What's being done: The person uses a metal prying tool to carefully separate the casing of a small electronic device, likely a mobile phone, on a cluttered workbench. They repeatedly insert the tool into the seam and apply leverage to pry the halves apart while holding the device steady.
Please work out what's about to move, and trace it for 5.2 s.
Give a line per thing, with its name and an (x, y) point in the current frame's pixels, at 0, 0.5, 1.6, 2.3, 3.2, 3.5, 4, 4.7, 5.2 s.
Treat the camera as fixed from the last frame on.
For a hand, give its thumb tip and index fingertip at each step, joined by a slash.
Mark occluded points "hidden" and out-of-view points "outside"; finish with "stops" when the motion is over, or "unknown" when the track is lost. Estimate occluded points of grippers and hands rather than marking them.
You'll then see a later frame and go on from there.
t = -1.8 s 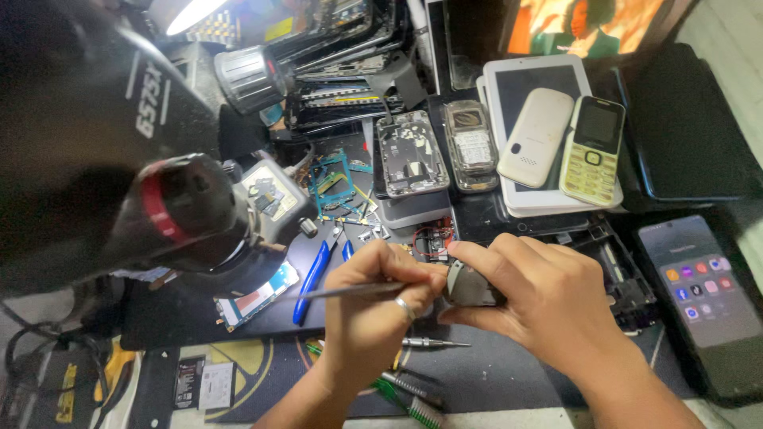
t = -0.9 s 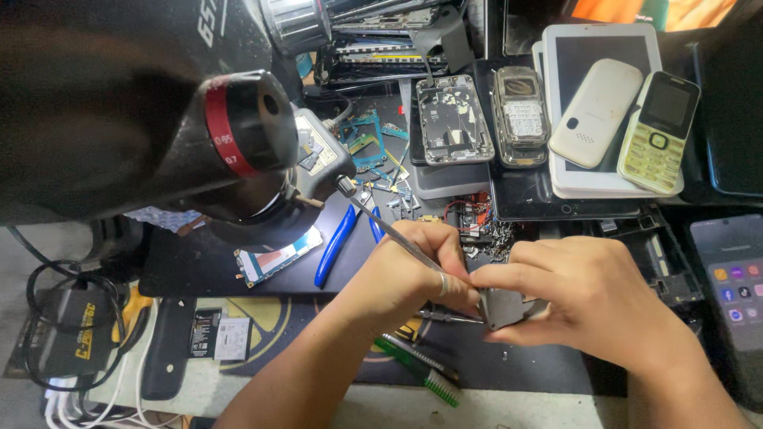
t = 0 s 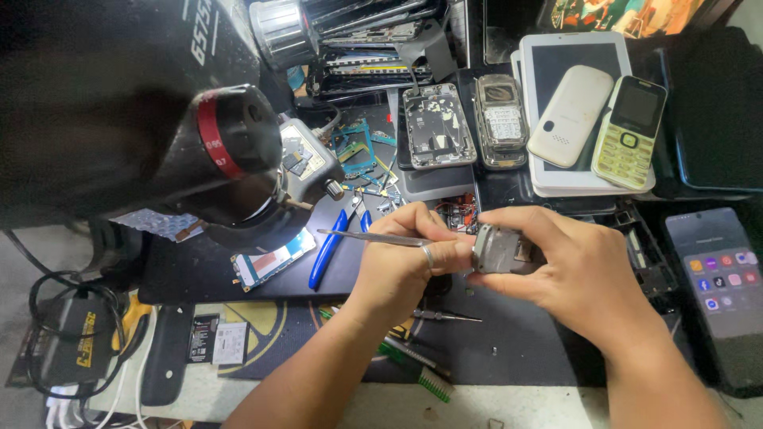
black and gray keypad phone: (510, 251) (532, 219) (558, 234) (535, 234) (514, 246) (515, 246) (519, 247) (525, 238) (525, 246)
thin metal prying tool: (391, 240) (405, 335) hidden (383, 260) (390, 244) (399, 238) (409, 233) (411, 307) (386, 257)
left hand: (462, 244)/(442, 241) (475, 271)/(449, 291) (497, 293)/(466, 320) (465, 259)/(459, 255) (454, 229)/(442, 230) (456, 226)/(445, 226) (445, 216)/(448, 227) (486, 271)/(470, 261) (454, 246)/(445, 241)
right hand: (482, 284)/(494, 220) (530, 293)/(623, 173) (578, 226)/(606, 179) (498, 289)/(535, 194) (479, 270)/(504, 202) (483, 266)/(506, 204) (485, 268)/(511, 207) (496, 265)/(522, 196) (491, 273)/(525, 209)

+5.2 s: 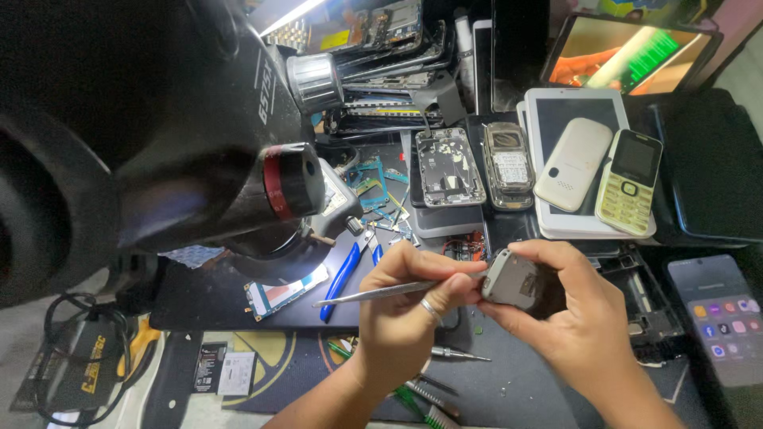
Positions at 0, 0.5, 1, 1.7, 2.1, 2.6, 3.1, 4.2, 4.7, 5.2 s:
black and gray keypad phone: (522, 284) (550, 251) (547, 246) (539, 241) (533, 245) (531, 247) (529, 250) (545, 258) (521, 291) (528, 290)
thin metal prying tool: (393, 291) (421, 365) (413, 340) (403, 309) (405, 310) (458, 395) (414, 336) (411, 320) (443, 387) (438, 350)
left hand: (458, 282)/(449, 276) (478, 330)/(463, 334) (486, 326)/(481, 321) (472, 300)/(461, 291) (474, 301)/(462, 289) (498, 314)/(489, 322) (487, 305)/(468, 306) (477, 311)/(461, 297) (490, 342)/(495, 340) (503, 315)/(500, 308)
right hand: (490, 308)/(522, 250) (504, 299)/(598, 216) (525, 306)/(593, 194) (504, 307)/(586, 200) (501, 313)/(578, 201) (489, 308)/(576, 208) (488, 309)/(566, 206) (542, 285)/(565, 188) (526, 265)/(493, 250) (576, 263)/(509, 253)

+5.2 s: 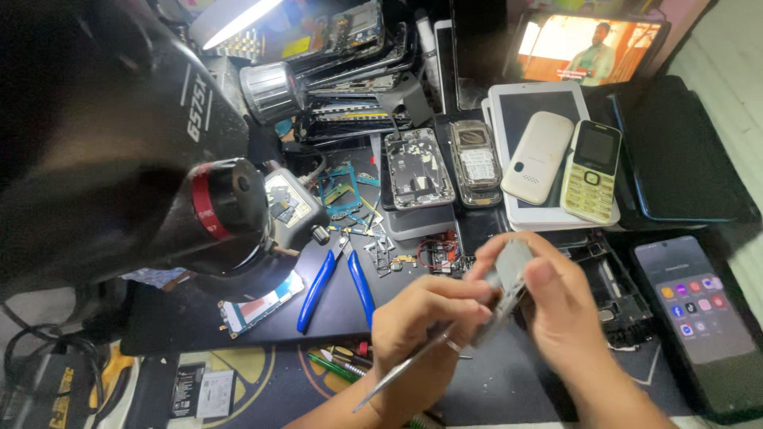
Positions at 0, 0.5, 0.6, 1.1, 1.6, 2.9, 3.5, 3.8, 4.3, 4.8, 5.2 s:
black and gray keypad phone: (505, 288) (527, 288) (531, 282) (528, 276) (534, 278) (547, 289) (546, 288) (548, 283) (564, 285) (569, 295) (567, 303)
thin metal prying tool: (417, 355) (422, 349) (436, 353) (459, 370) (472, 368) (461, 373) (448, 375) (442, 373) (486, 384) (492, 388) (515, 350)
left hand: (480, 315)/(476, 308) (486, 328)/(480, 317) (493, 340)/(487, 316) (497, 329)/(494, 315) (505, 334)/(496, 321) (503, 324)/(486, 326) (504, 328)/(490, 326) (509, 328)/(495, 323) (519, 336)/(510, 337) (520, 342)/(506, 348) (522, 347)/(501, 363)
right hand: (547, 259)/(487, 252) (580, 252)/(526, 257) (592, 250)/(533, 252) (563, 258)/(531, 251) (565, 273)/(539, 258) (539, 302)/(565, 274) (570, 291)/(562, 268) (579, 278)/(558, 264) (619, 277)/(572, 262) (604, 308)/(588, 272) (588, 321)/(585, 286)

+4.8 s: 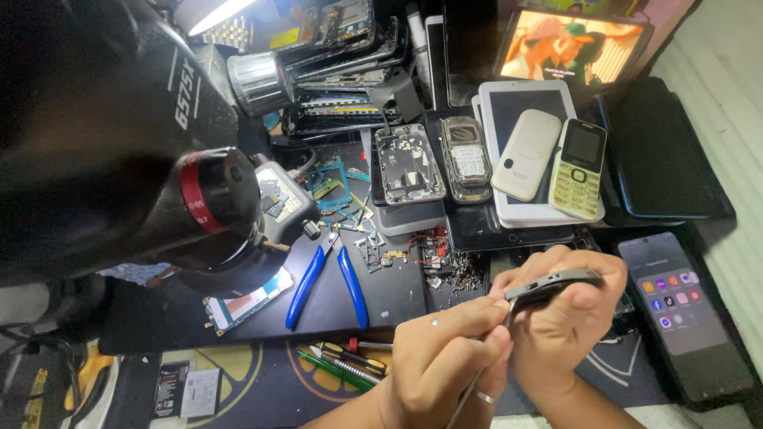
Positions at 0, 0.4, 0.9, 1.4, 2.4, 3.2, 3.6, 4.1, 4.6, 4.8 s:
black and gray keypad phone: (548, 288) (547, 296) (544, 291) (542, 291) (554, 296) (548, 301) (563, 300) (569, 311) (569, 308) (552, 305)
thin metal prying tool: (475, 381) (497, 343) (496, 339) (432, 373) (472, 361) (476, 367) (450, 350) (486, 377) (506, 365) (505, 363)
left hand: (501, 335)/(488, 341) (503, 340)/(484, 356) (506, 333)/(490, 352) (498, 328)/(487, 326) (487, 340)/(491, 333) (497, 343)/(499, 346) (485, 328)/(477, 319) (497, 377)/(504, 357) (513, 381)/(514, 376) (507, 385)/(515, 367)
right hand: (582, 299)/(567, 265) (567, 312)/(564, 279) (558, 303)/(562, 274) (571, 299)/(559, 265) (615, 221)/(543, 252) (587, 224)/(537, 266) (606, 225)/(558, 269) (595, 229)/(584, 279) (596, 224)/(584, 274) (651, 223)/(568, 264)

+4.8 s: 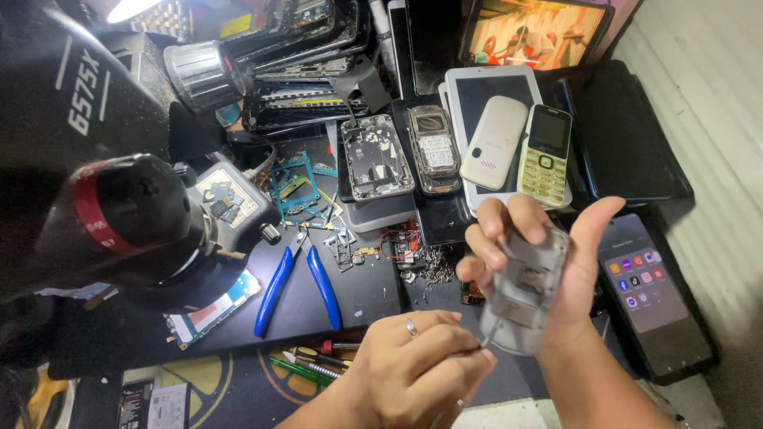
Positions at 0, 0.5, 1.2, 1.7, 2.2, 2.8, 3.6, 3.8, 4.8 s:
black and gray keypad phone: (525, 290) (498, 250) (506, 250) (515, 267) (507, 270) (477, 263) (472, 267) (468, 268) (444, 290)
thin metal prying tool: (477, 354) (421, 364) (417, 369) (394, 354) (423, 369) (379, 360) (397, 352) (414, 367) (338, 301)
left hand: (479, 376)/(487, 358) (454, 327)/(447, 322) (453, 331)/(450, 325) (458, 314)/(439, 315) (463, 313)/(449, 324) (441, 307)/(426, 306) (454, 313)/(435, 311) (452, 314)/(440, 316) (414, 304)/(397, 301)
right hand: (622, 201)/(540, 247) (567, 188)/(522, 209) (585, 206)/(538, 209) (580, 225)/(568, 231) (570, 221)/(564, 235) (533, 241)/(499, 234) (507, 254)/(475, 250) (490, 261)/(468, 252) (421, 290)/(426, 278)

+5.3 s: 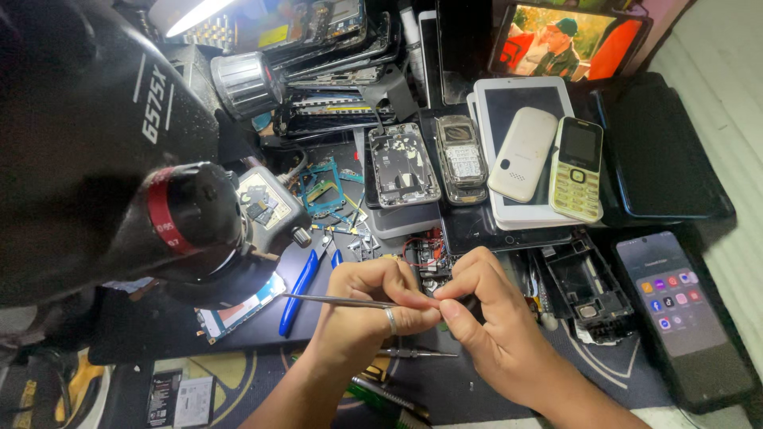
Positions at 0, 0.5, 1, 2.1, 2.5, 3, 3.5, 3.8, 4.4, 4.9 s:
black and gray keypad phone: (467, 305) (453, 307) (461, 298) (485, 289) (498, 288) (497, 294) (499, 293) (500, 295) (490, 293) (489, 286)
thin metal prying tool: (358, 303) (368, 306) (381, 329) (408, 372) (455, 378) (449, 395) (448, 413) (447, 422) (395, 356) (404, 370)
left hand: (431, 318)/(409, 311) (439, 309)/(427, 304) (449, 305)/(433, 308) (472, 325)/(451, 328) (479, 338)/(464, 359) (476, 334)/(469, 351) (480, 324)/(470, 341) (473, 336)/(466, 340) (469, 313)/(451, 322) (474, 305)/(450, 318)
right hand: (445, 306)/(446, 296) (451, 285)/(452, 286) (484, 271)/(470, 266) (502, 258)/(501, 254) (502, 276)/(513, 270) (505, 286)/(518, 286) (502, 287)/(520, 278) (496, 286)/(514, 279) (501, 276)/(512, 274) (500, 270)/(514, 266)

